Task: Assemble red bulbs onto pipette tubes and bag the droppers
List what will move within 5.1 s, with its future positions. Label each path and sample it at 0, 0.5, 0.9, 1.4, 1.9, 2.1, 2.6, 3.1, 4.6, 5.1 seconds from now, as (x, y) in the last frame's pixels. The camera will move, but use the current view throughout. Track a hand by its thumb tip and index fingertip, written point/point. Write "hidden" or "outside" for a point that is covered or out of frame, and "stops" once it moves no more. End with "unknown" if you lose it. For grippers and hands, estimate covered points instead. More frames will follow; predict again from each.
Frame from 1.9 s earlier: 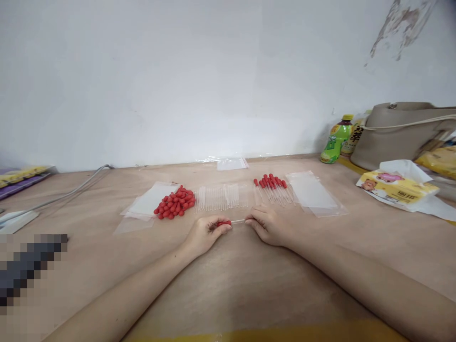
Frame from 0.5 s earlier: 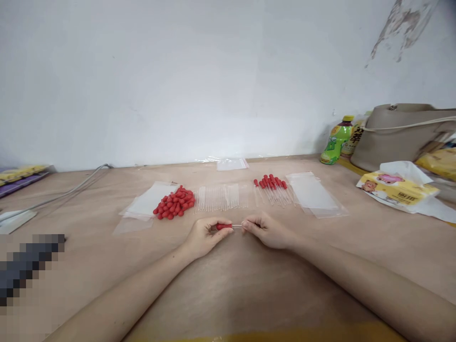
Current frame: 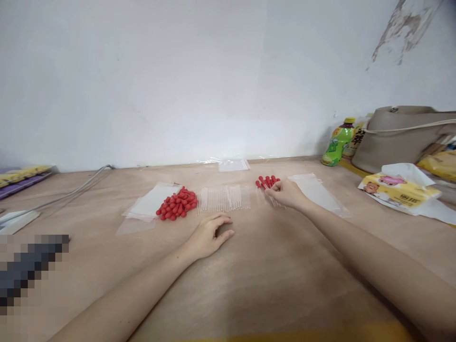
red rubber bulb: hidden hidden hidden hidden hidden hidden (214, 200) (225, 219) (226, 227) (226, 230)
clear pipette tube: hidden hidden hidden (254, 195) (254, 201) (255, 201) (248, 205) (240, 218) (240, 226) (240, 228)
left hand: (232, 231)/(235, 224) (232, 231)/(237, 224) (233, 231)/(237, 224) (211, 204)/(210, 206) (192, 191)/(191, 191) (193, 192)/(189, 191) (213, 202)/(212, 194) (226, 225)/(222, 224) (231, 230)/(235, 229) (232, 233)/(235, 232)
right hand: (267, 192)/(272, 201) (263, 188)/(268, 195) (258, 194)/(262, 199) (261, 197)/(264, 198) (263, 205)/(265, 208) (263, 205)/(265, 208) (258, 209)/(256, 208) (251, 220)/(246, 220) (249, 225)/(246, 228) (247, 226)/(248, 233)

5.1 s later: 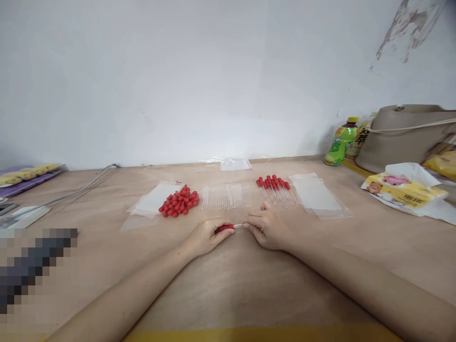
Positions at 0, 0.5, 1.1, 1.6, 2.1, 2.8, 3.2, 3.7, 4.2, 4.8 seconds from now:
red rubber bulb: (227, 227) (229, 229) (252, 191) (273, 178) hidden hidden hidden hidden hidden hidden
clear pipette tube: (240, 225) (239, 228) (262, 199) hidden hidden hidden hidden hidden hidden hidden
red rubber bulb: hidden hidden hidden hidden hidden hidden hidden hidden (210, 202) (221, 217)
clear pipette tube: hidden hidden hidden hidden hidden (243, 204) (240, 212) (240, 213) (243, 209) (236, 216)
left hand: (233, 230)/(236, 229) (233, 231)/(237, 232) (229, 224)/(233, 215) (230, 224)/(232, 223) (229, 224)/(233, 223) (220, 212)/(221, 212) (184, 184)/(182, 182) (187, 183)/(184, 184) (214, 203)/(211, 199) (228, 219)/(229, 219)
right hand: (247, 224)/(249, 231) (242, 225)/(246, 236) (262, 200)/(268, 212) (268, 185)/(273, 192) (253, 193)/(257, 198) (252, 205)/(253, 207) (250, 214)/(245, 215) (250, 215)/(245, 216) (255, 210)/(251, 211) (247, 218)/(239, 217)

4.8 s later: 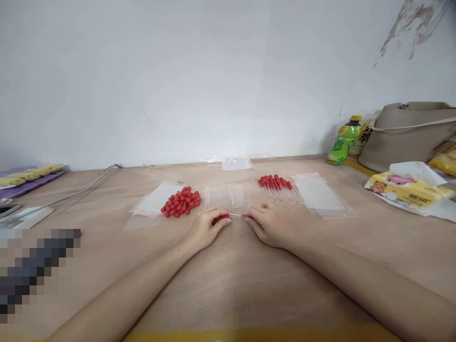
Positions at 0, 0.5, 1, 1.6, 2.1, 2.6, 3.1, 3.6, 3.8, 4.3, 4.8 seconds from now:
red rubber bulb: (223, 217) (229, 223) (225, 217) (227, 219) (228, 223) (245, 195) (276, 178) hidden hidden hidden hidden
clear pipette tube: (238, 216) (239, 220) (240, 215) (241, 218) (241, 222) (256, 203) hidden hidden hidden hidden hidden
clear pipette tube: hidden hidden hidden hidden hidden hidden hidden hidden hidden (250, 199) (243, 213)
left hand: (230, 219)/(231, 219) (233, 225)/(235, 227) (229, 219)/(232, 214) (232, 224)/(234, 220) (233, 227)/(235, 223) (230, 225)/(230, 210) (231, 225)/(233, 223) (232, 225)/(234, 223) (231, 225)/(234, 222) (200, 192)/(199, 193) (194, 189)/(188, 189)
right hand: (249, 218)/(241, 217) (250, 218)/(241, 220) (250, 215)/(248, 217) (251, 216)/(250, 220) (246, 219)/(250, 227) (259, 203)/(264, 211) (272, 185)/(276, 193) (257, 190)/(262, 195) (253, 193)/(256, 195) (256, 201)/(257, 203) (253, 217)/(254, 219)

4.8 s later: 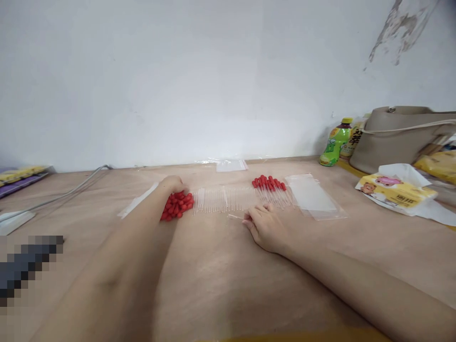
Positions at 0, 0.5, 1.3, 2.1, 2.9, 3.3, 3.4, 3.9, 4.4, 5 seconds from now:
red rubber bulb: hidden (188, 179) (218, 220) (221, 220) (222, 227) (218, 222) (216, 222) (220, 227) (220, 227) (269, 179)
clear pipette tube: (237, 217) (237, 217) (232, 217) (232, 220) (234, 224) (233, 223) (231, 222) (234, 225) (234, 226) hidden
left hand: (188, 191)/(182, 192) (192, 174)/(188, 181) (223, 221)/(218, 216) (226, 223)/(226, 223) (227, 229)/(229, 230) (224, 227)/(227, 221) (222, 227)/(225, 217) (226, 230)/(228, 227) (226, 230)/(229, 227) (224, 227)/(225, 220)
right hand: (247, 220)/(248, 222) (248, 220)/(250, 223) (244, 223)/(240, 222) (242, 225)/(237, 225) (246, 222)/(241, 226) (241, 224)/(240, 227) (240, 225)/(239, 225) (242, 223)/(243, 228) (240, 226)/(244, 231) (265, 186)/(271, 196)

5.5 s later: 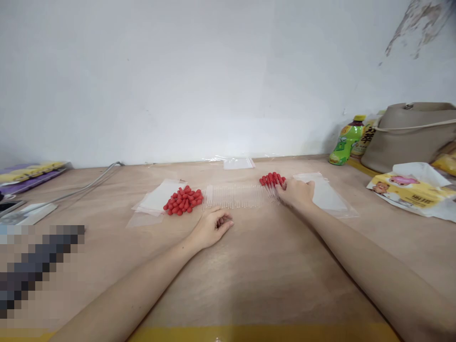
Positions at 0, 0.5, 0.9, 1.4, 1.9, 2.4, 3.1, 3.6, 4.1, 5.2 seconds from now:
red rubber bulb: hidden hidden hidden hidden hidden (193, 168) (229, 212) (230, 216) (231, 219) (230, 221)
clear pipette tube: hidden hidden hidden (249, 203) (247, 208) (247, 211) (243, 211) (242, 216) (243, 218) (243, 220)
left hand: (232, 222)/(233, 222) (232, 222)/(232, 223) (232, 222)/(233, 223) (229, 217)/(224, 223) (191, 186)/(187, 186) (195, 167)/(192, 161) (232, 214)/(227, 212) (234, 218)/(236, 218) (237, 222)/(239, 220) (237, 225)/(239, 222)
right hand: (279, 184)/(286, 193) (265, 191)/(269, 198) (263, 191)/(267, 199) (258, 202)/(258, 205) (257, 210)/(251, 208) (256, 212)/(251, 211) (252, 214)/(248, 213) (251, 219)/(245, 219) (251, 217)/(246, 218) (249, 218)/(254, 227)

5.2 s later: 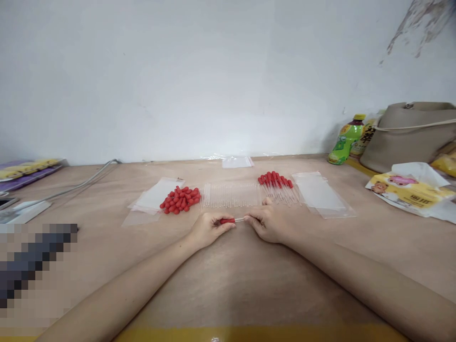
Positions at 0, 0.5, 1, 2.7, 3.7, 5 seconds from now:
red rubber bulb: hidden hidden hidden hidden (176, 178) (227, 214)
left hand: (234, 224)/(237, 221) (234, 223)/(238, 214) (232, 222)/(234, 213) (230, 219)/(230, 217) (189, 179)/(187, 181) (231, 218)/(232, 217)

